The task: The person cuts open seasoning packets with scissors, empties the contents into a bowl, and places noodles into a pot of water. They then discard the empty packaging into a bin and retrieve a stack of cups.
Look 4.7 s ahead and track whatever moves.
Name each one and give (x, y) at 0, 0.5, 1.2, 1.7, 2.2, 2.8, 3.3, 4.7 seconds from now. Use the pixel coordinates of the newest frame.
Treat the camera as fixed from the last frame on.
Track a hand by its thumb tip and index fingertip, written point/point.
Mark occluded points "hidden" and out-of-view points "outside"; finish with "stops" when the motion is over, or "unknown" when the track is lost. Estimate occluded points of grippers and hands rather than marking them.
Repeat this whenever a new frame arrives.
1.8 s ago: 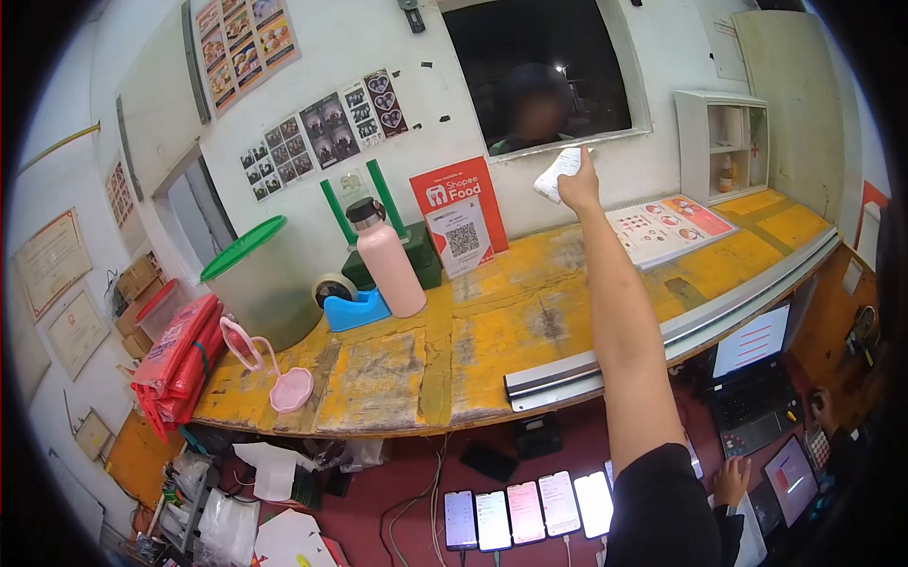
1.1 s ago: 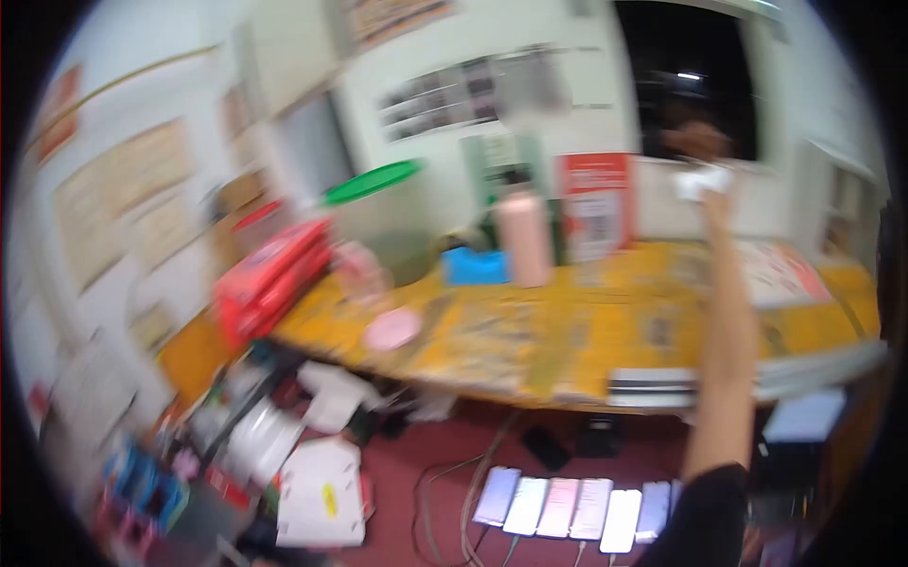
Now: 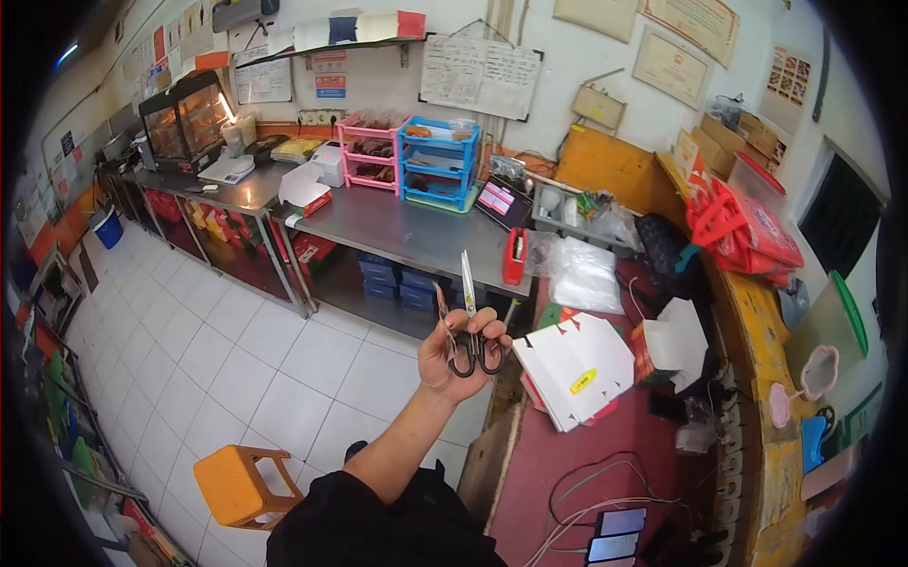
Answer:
black-handled scissors: (471, 329) (238, 220) (164, 184) (135, 186) (128, 195) (111, 187) (111, 187) (102, 162)
orange and dark brown sauce sachet: (441, 305) (228, 215) (155, 187) (105, 209) (97, 204) (90, 198) (94, 185) (100, 168)
left hand: (441, 324)/(449, 327) (231, 220)/(232, 221) (158, 186)/(162, 182) (106, 208)/(107, 205) (97, 204)/(98, 202) (91, 197)/(92, 195) (95, 184)/(95, 183) (101, 166)/(102, 164)

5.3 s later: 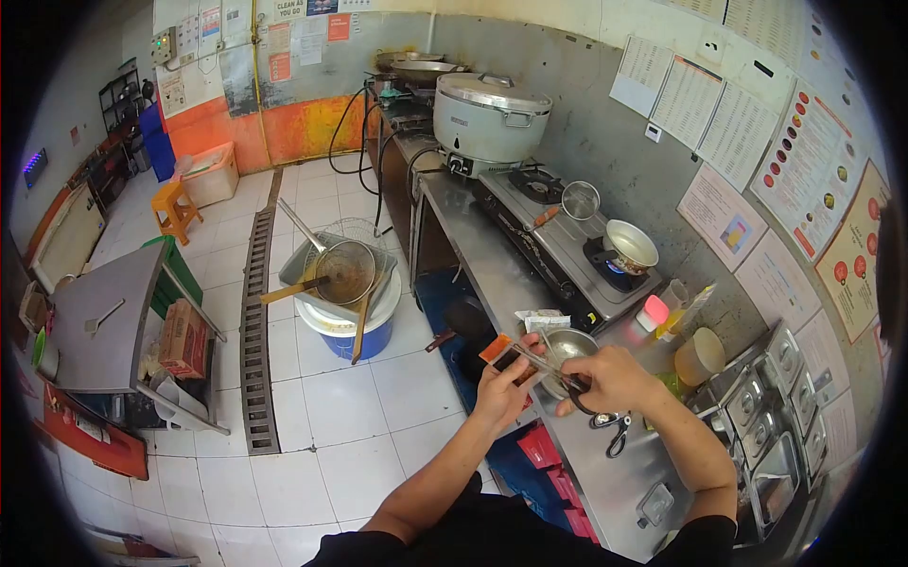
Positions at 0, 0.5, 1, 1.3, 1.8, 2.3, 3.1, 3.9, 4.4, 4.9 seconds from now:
black-handled scissors: (559, 377) (569, 379) (560, 380) (562, 377) (617, 452) (629, 435) hidden hidden hidden (624, 434)
orange and dark brown sauce sachet: (502, 354) (517, 359) (516, 364) (521, 368) (534, 353) (584, 344) (589, 348) (586, 352) (589, 348) (592, 344)
left hand: (524, 358)/(528, 336) (539, 364)/(542, 341) (539, 371)/(543, 349) (542, 374)/(550, 355) (546, 357)/(554, 345) (585, 349)/(589, 338) (582, 349)/(580, 344) (581, 347)/(580, 343) (588, 345)/(583, 342) (590, 342)/(588, 340)
right hand: (560, 415)/(578, 384) (563, 415)/(580, 385) (557, 402)/(567, 379) (558, 395)/(567, 371) (601, 476)/(617, 458) (614, 456)/(624, 441) (602, 349)/(603, 348) (597, 349)/(596, 351) (599, 349)/(598, 349) (604, 347)/(603, 346)

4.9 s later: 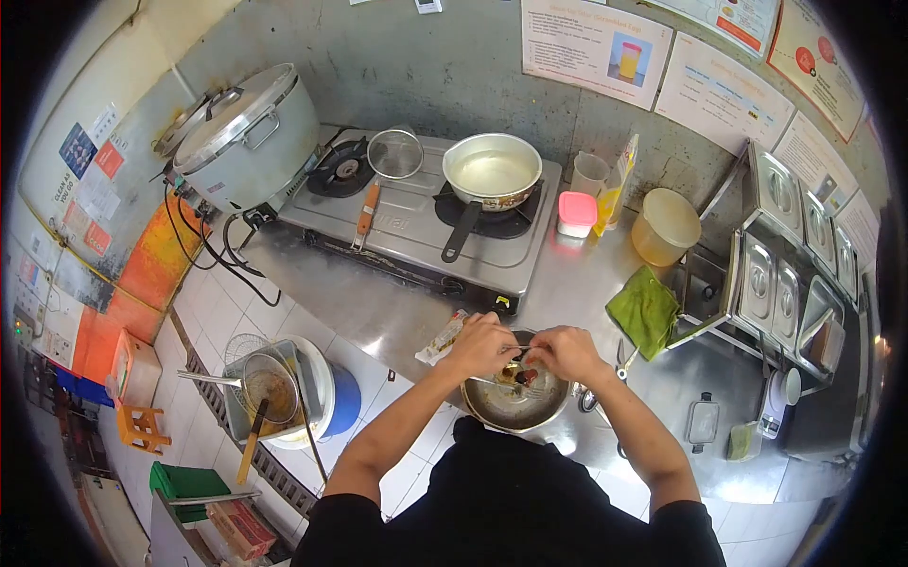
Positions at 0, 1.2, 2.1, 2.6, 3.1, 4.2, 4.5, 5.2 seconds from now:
orange and dark brown sauce sachet: (521, 356) (522, 347) (526, 344) (525, 351) (527, 362) (647, 313) stops
black and grey kitchen shears: (620, 373) (620, 373) (620, 373) (620, 373) (620, 373) (615, 383) (628, 390) (646, 387)
silver foil seasoning packet: (595, 381) (595, 381) (595, 381) (595, 381) (595, 381) (595, 381) (595, 381) (642, 390)
left hand: (517, 355)/(512, 349) (519, 351)/(515, 345) (523, 346)/(517, 346) (522, 352)/(517, 346) (505, 350)/(497, 327) (591, 379)/(598, 359) (592, 394)/(595, 368) (636, 395)/(634, 385)
right hand: (537, 353)/(537, 348) (531, 346)/(532, 344) (531, 352)/(537, 346) (529, 354)/(538, 353) (539, 358)/(543, 353) (605, 401)/(630, 381) (628, 412)/(648, 387) (638, 416)/(651, 381)

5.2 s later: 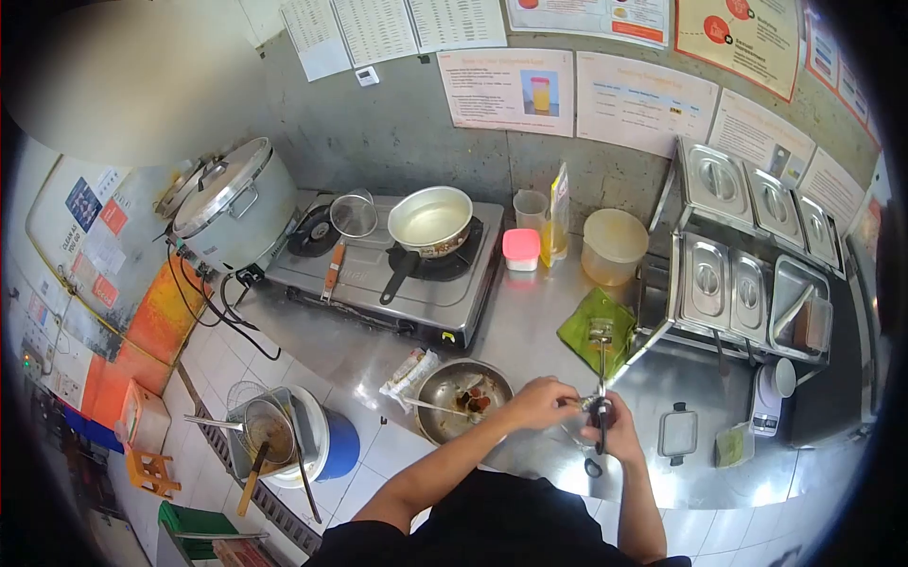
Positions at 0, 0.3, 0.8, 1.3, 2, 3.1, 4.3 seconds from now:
black and grey kitchen shears: (602, 404) (611, 392) (611, 406) (630, 405) (663, 430) (639, 427) (659, 409)
silver foil seasoning packet: (579, 405) (567, 400) (572, 392) (548, 395) (515, 402) (591, 436) (530, 421)
left hand: (573, 411)/(573, 402) (565, 409)/(562, 403) (563, 392)/(559, 394) (548, 380)/(538, 390) (544, 376)/(538, 379) (581, 437)/(575, 427) (550, 398)/(542, 397)
right hand: (581, 431)/(595, 396) (580, 410)/(599, 379) (574, 408)/(600, 383) (586, 407)/(605, 391) (625, 433)/(638, 422) (608, 438)/(617, 411) (619, 419)/(632, 394)

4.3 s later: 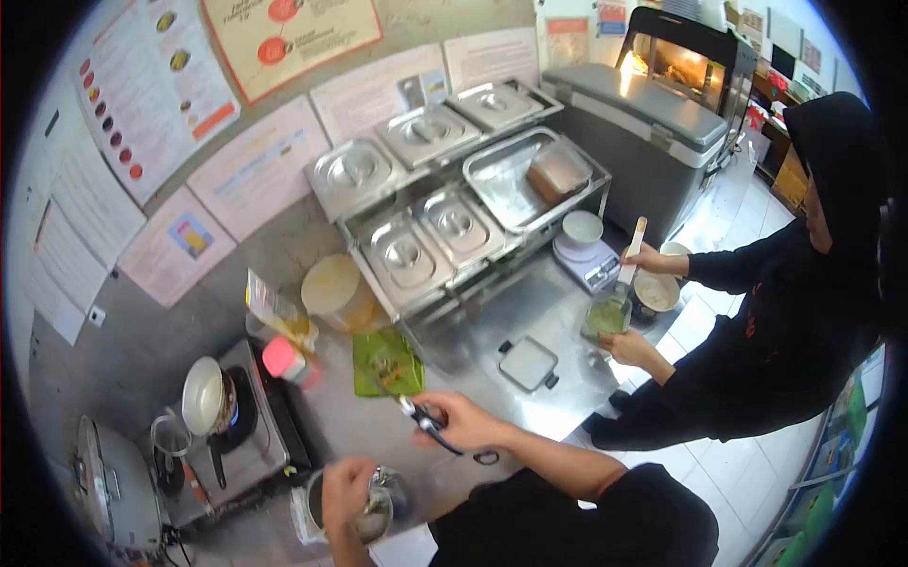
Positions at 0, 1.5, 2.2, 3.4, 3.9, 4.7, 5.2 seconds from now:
black-handled scissors: (482, 456) (482, 456) (482, 456) (482, 456) (482, 456) (457, 456) (427, 443)
black and grey kitchen shears: (414, 412) (436, 412) (407, 420) (406, 420) (420, 423) (440, 388) (440, 388)
silver foil seasoning packet: (377, 485) (384, 469) (391, 453) (384, 460) (360, 443) (346, 468) (351, 455)
left hand: (364, 461)/(359, 465) (389, 455)/(388, 453) (388, 455)/(382, 451) (379, 457)/(375, 450) (366, 445)/(368, 434) (354, 468)/(353, 460) (359, 456)/(358, 445)
right hand: (416, 435)/(410, 406) (428, 458)/(418, 418) (397, 446)/(386, 416) (389, 455)/(393, 430) (408, 450)/(390, 409) (480, 457)/(469, 445) (451, 467)/(430, 444)

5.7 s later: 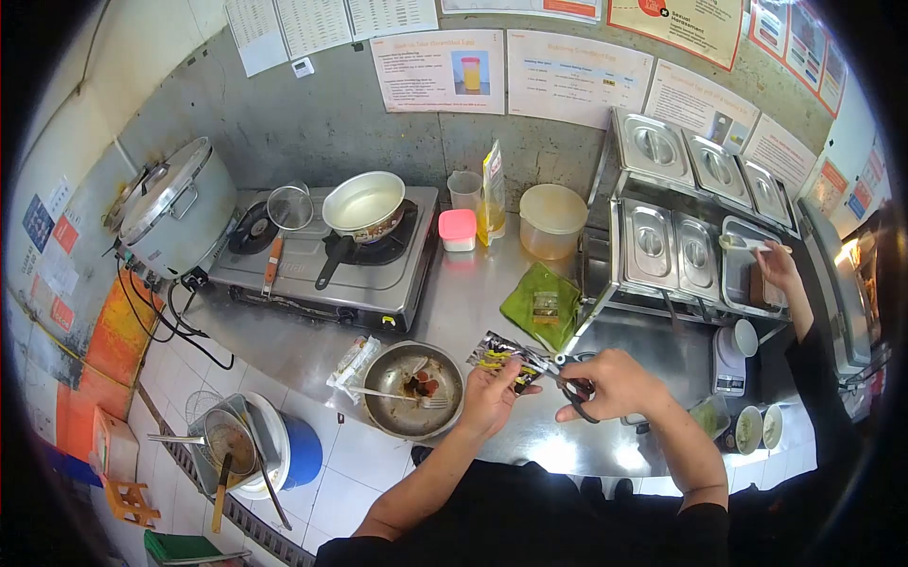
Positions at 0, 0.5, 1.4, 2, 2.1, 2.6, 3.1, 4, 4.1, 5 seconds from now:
black-handled scissors: (559, 376) (560, 376) (549, 374) (553, 375) (547, 387) (530, 397) (517, 397) stops
silver foil seasoning packet: (506, 363) (505, 360) (518, 374) (476, 393) (433, 391) (405, 377) stops
left hand: (513, 364)/(520, 352) (513, 361)/(521, 353) (524, 376)/(531, 369) (484, 393)/(488, 387) (446, 396)/(451, 388) (405, 371)/(404, 359) (404, 367)/(401, 365) (399, 366)/(404, 356) (399, 367)/(404, 357) (404, 366)/(398, 362)
right hand: (560, 421)/(578, 392) (564, 421)/(575, 388) (549, 410)/(561, 380) (545, 405)/(553, 381) (544, 412)/(557, 385) (537, 407)/(531, 381) (417, 363)/(419, 358) (415, 361)/(414, 356) (414, 365)/(413, 360) (418, 363)/(424, 359)

